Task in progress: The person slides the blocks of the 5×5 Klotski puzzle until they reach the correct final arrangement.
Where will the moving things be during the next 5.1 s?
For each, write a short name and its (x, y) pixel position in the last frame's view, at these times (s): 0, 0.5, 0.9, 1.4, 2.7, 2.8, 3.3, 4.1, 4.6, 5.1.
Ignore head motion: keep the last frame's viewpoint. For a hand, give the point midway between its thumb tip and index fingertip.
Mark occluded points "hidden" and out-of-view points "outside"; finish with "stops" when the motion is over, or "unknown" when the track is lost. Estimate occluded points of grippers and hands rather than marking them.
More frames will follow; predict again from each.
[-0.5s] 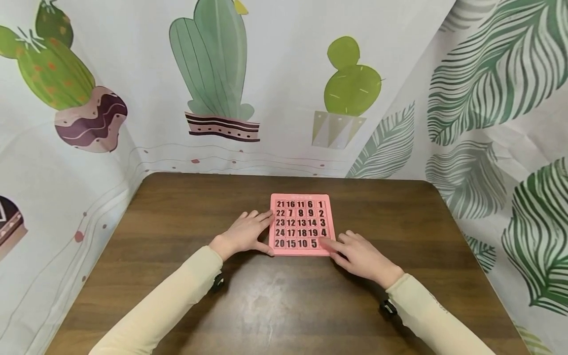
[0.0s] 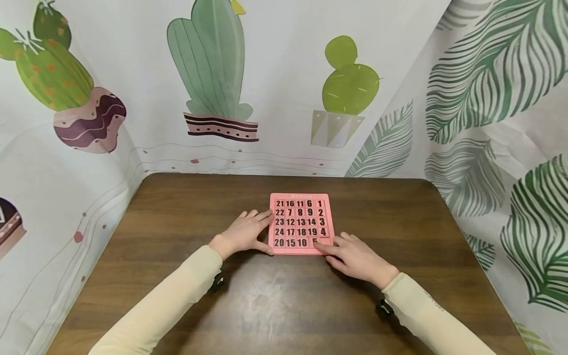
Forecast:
pink number tile 10: (302, 243) (302, 243) (302, 243) (302, 243) (314, 243) (314, 243) (314, 243) (314, 243) hidden hidden
pink number tile 15: (291, 243) (291, 243) (291, 243) (291, 243) (291, 243) (291, 243) (291, 244) (303, 243) stops
right hand: (322, 252) (332, 254) (330, 254) (310, 254) (309, 252) (305, 253) (299, 253) (307, 253) (287, 252) (292, 253)

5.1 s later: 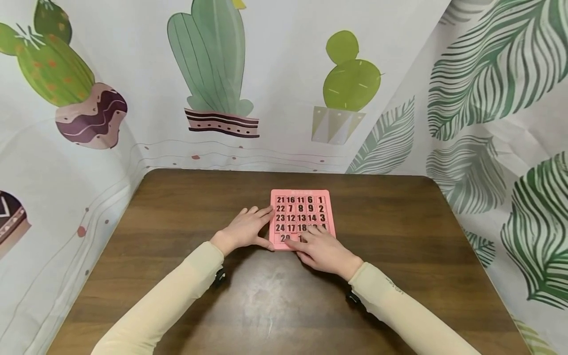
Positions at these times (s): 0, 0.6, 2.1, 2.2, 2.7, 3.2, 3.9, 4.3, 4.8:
right hand: (292, 249) (299, 248) (288, 243) (288, 244) (287, 229) (286, 223) (286, 234) (286, 224) (286, 213)

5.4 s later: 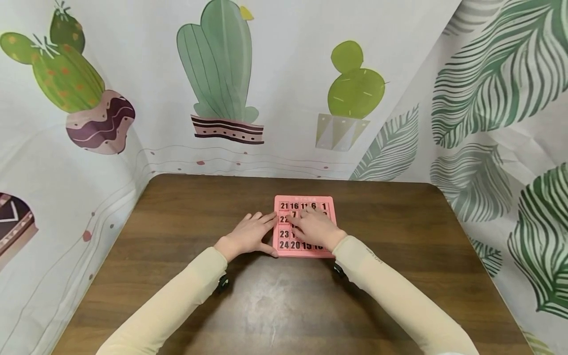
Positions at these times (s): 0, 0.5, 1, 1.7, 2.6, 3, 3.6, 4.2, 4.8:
right hand: (289, 224) (290, 230) (289, 213) (289, 219) (295, 215) (295, 214) (288, 214) (309, 214) (300, 215)

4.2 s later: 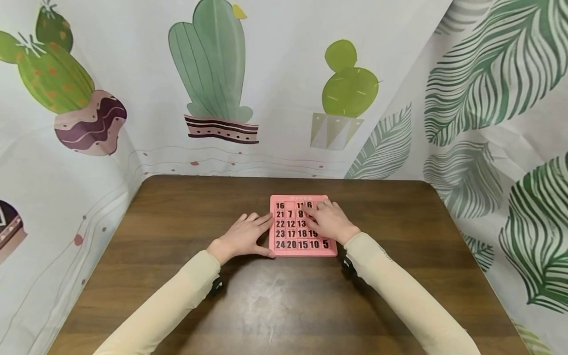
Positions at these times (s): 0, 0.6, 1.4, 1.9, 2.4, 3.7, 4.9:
right hand: (305, 214) (296, 215) (311, 212) (309, 213) (302, 213) (317, 215) (327, 223)

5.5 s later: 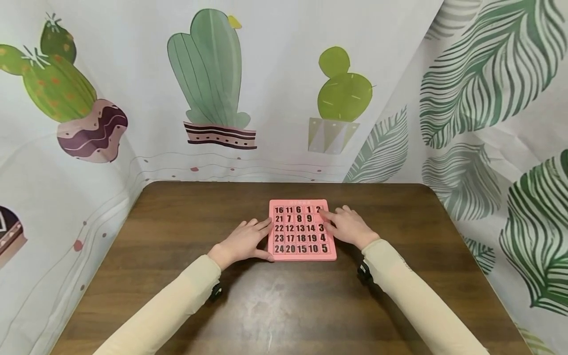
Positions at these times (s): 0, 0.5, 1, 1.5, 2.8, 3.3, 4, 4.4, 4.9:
right hand: (323, 219) (326, 233) (326, 233) (326, 227) (330, 245) (329, 239) (331, 249) stops

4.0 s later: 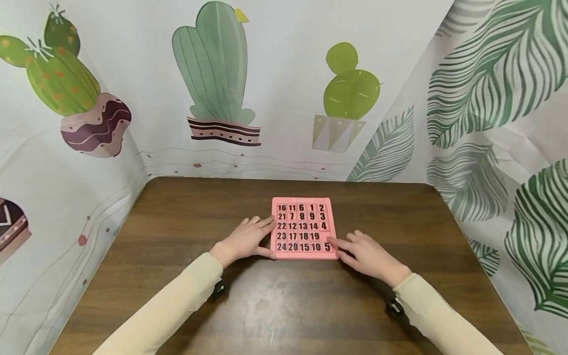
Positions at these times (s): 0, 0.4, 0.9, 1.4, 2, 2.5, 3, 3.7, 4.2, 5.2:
pink number tile 5: (328, 248) (327, 246) (326, 241) (325, 235) (325, 236) (325, 236) (325, 236) (325, 236) hidden hidden
right hand: (334, 248) (335, 256) (334, 252) (331, 246) (324, 254) (333, 254) (310, 256) (324, 256) (300, 255) (305, 255)

